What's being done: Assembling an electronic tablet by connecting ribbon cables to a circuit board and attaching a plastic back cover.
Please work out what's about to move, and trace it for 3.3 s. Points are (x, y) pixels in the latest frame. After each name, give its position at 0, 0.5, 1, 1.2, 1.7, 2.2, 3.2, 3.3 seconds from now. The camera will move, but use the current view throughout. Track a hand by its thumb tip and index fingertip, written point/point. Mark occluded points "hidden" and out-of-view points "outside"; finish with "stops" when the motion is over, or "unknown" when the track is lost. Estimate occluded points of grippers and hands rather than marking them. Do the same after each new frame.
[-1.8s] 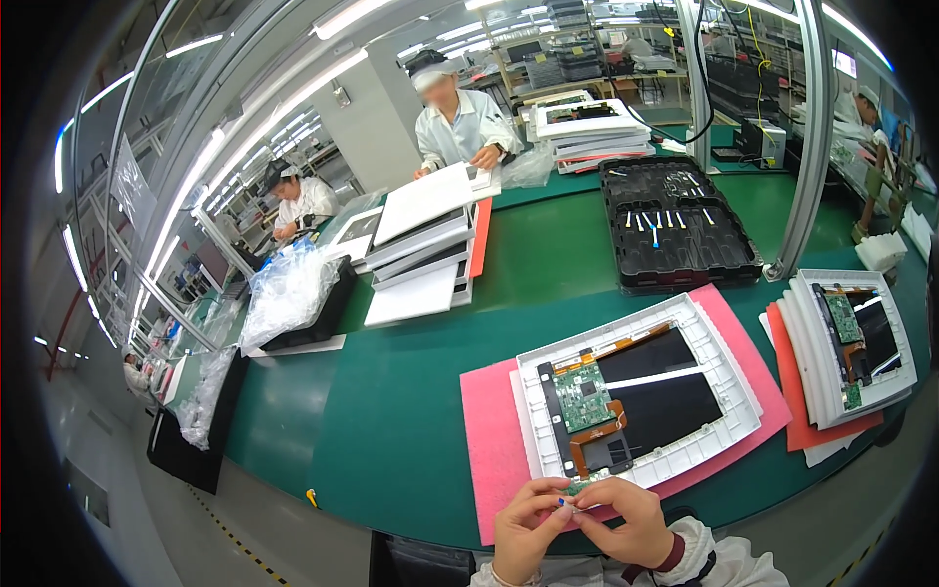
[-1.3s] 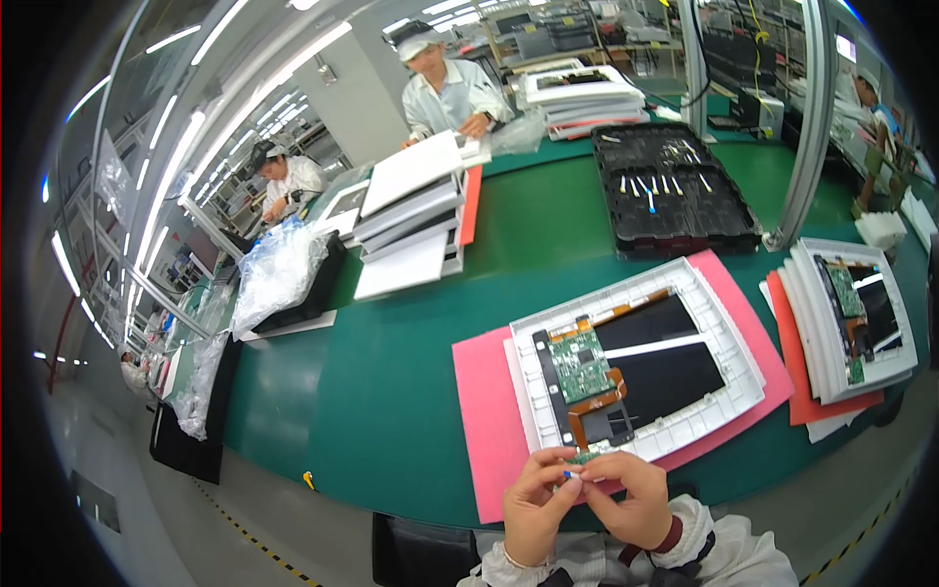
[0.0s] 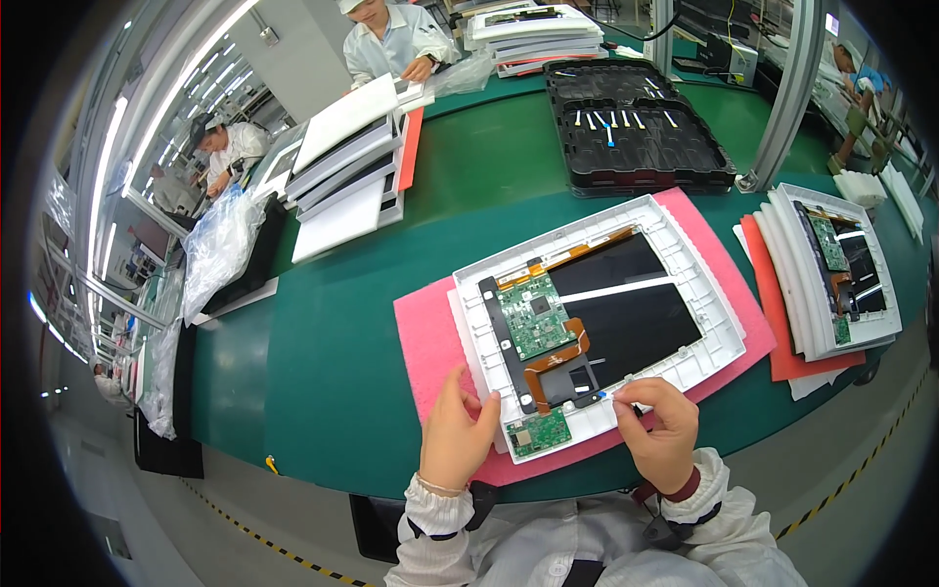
white ribbon cable with blue ends: (609, 396) (611, 396) (608, 403) (603, 403) (599, 398) (589, 395) stops
white tablet housing with screen and circuit boards: (599, 318) (600, 319) (599, 341) stops
pink foam mat: (427, 345) (430, 345) (435, 397) (426, 381) stops
white foam sheet: (464, 340) (464, 335) (468, 376) (454, 362) stops
left hand: (494, 400)/(463, 372) (490, 402)/(470, 382) (506, 473)/(489, 437) (495, 476)/(500, 437) (549, 433)/(575, 398) (545, 435)/(569, 404) (537, 441)/(567, 408) (537, 440)/(567, 408)
right hand: (618, 406)/(622, 396) (613, 407)/(624, 403) (615, 412)/(620, 408) (608, 413)/(611, 405) (602, 408)/(608, 406) (593, 406)/(595, 401) stops

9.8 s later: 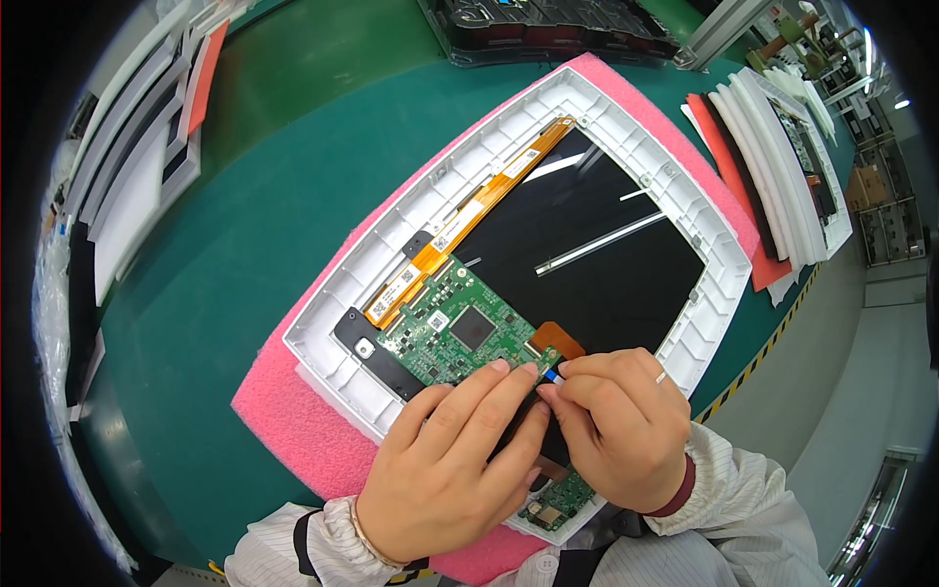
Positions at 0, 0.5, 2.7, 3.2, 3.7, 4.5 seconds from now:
right hand: (558, 391)/(568, 387) (569, 397)/(579, 385) (561, 377)/(570, 376) (559, 377)/(569, 374) (558, 375)/(568, 373) (654, 372)/(668, 357)

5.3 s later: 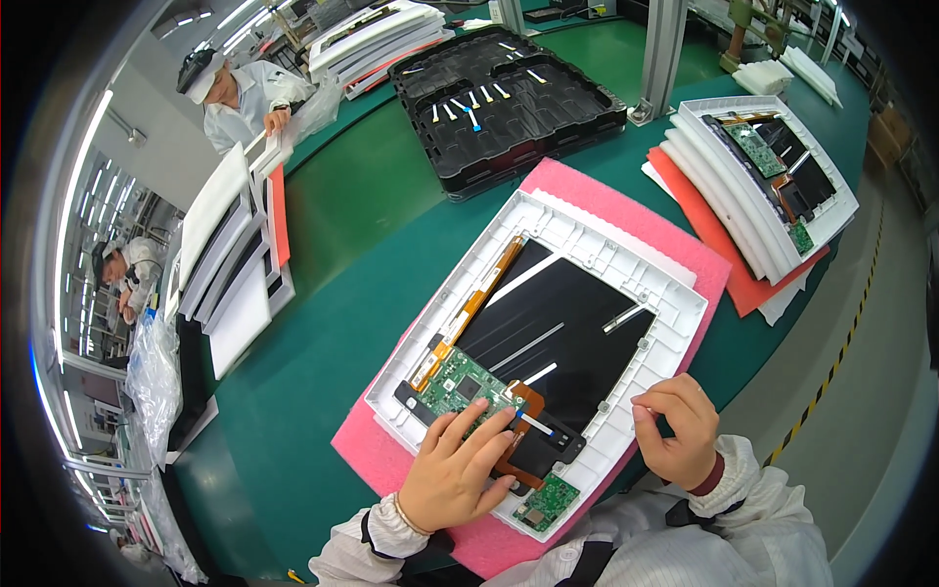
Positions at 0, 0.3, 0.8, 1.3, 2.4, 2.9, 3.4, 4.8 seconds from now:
white tablet housing with screen and circuit boards: (538, 352) (538, 352) (537, 352) (530, 353) (532, 326) (557, 309) stops
pink foam mat: (374, 455) (374, 455) (373, 457) (410, 497) (396, 471) stops
white foam sheet: (396, 436) (396, 436) (395, 433) (424, 463) (413, 452) stops
left hand: (508, 480)/(508, 434) (509, 482)/(512, 436) (506, 476)/(513, 424) (490, 555)/(435, 518) (412, 572)/(373, 579) (465, 542)/(467, 543) (485, 529)/(482, 537) outside
right hand: (638, 407)/(642, 403) (632, 409)/(636, 405) (659, 385)/(664, 374) (670, 311)/(665, 276) (563, 408)/(516, 389) (581, 432)/(556, 414) (538, 447)/(523, 440) (554, 518)/(540, 528)

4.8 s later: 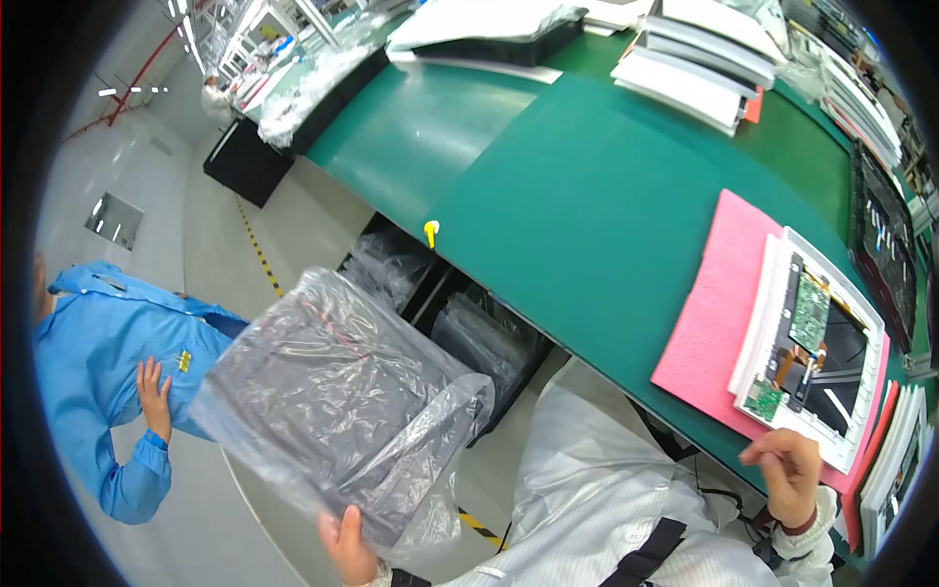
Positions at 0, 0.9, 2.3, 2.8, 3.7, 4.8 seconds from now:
white tablet housing with screen and circuit boards: (814, 352) (814, 352) (814, 352) (815, 360) (772, 394) (772, 394)
pink foam mat: (712, 308) (712, 308) (712, 308) (729, 286) (762, 230) (762, 230)
white foam sheet: (753, 316) (753, 316) (753, 316) (758, 303) (778, 254) (778, 254)
black plastic back cover with red wire: (345, 404) (755, 280) (863, 402) (895, 433) (914, 380) (849, 402)
clear plastic bag: (349, 414) (723, 293) (480, 183) (539, 176) stops
left hand: (349, 511)/(331, 485) (656, 421)/(665, 379) (351, 202)/(339, 200) (719, 430)/(738, 347) (699, 348)/(705, 302) (793, 309)/(805, 284)
right hand: (765, 455)/(758, 451) (794, 420)/(803, 365) (857, 511)/(870, 474) (855, 526)/(867, 490) unknown

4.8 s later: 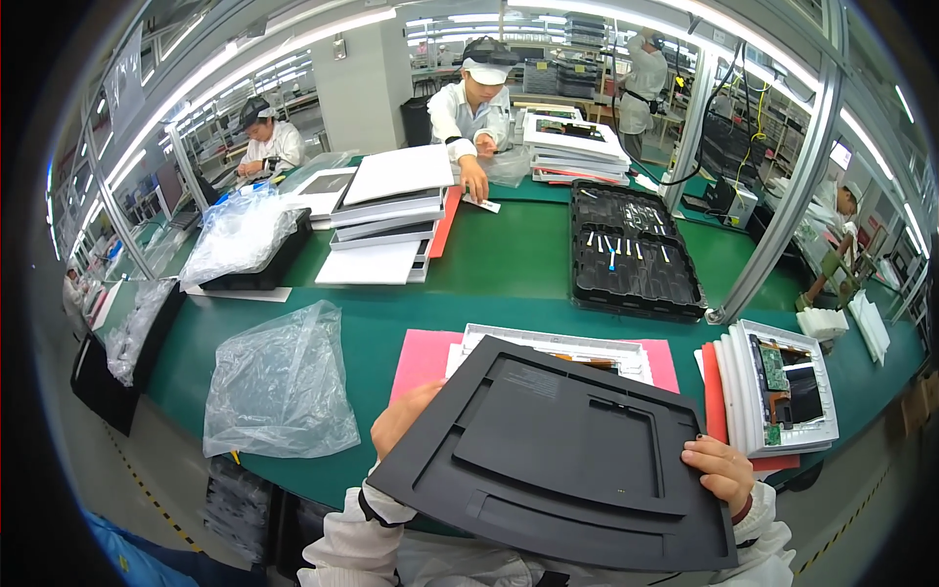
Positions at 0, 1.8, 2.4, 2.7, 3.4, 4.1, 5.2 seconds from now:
black plastic back cover with red wire: (558, 448) (550, 394) (549, 388) (548, 387) (514, 364) stops
left hand: (452, 415)/(447, 392) (424, 412)/(432, 412) (438, 443)/(447, 437) (449, 454)/(457, 444) (429, 455)/(430, 439) (430, 453)/(421, 445) (444, 502)/(448, 481)
right hand: (694, 481)/(707, 477) (657, 423)/(662, 421) (665, 400)/(664, 398) (671, 396)/(665, 394) (459, 449)/(443, 440) (449, 449)/(443, 434) (470, 448)/(475, 443)

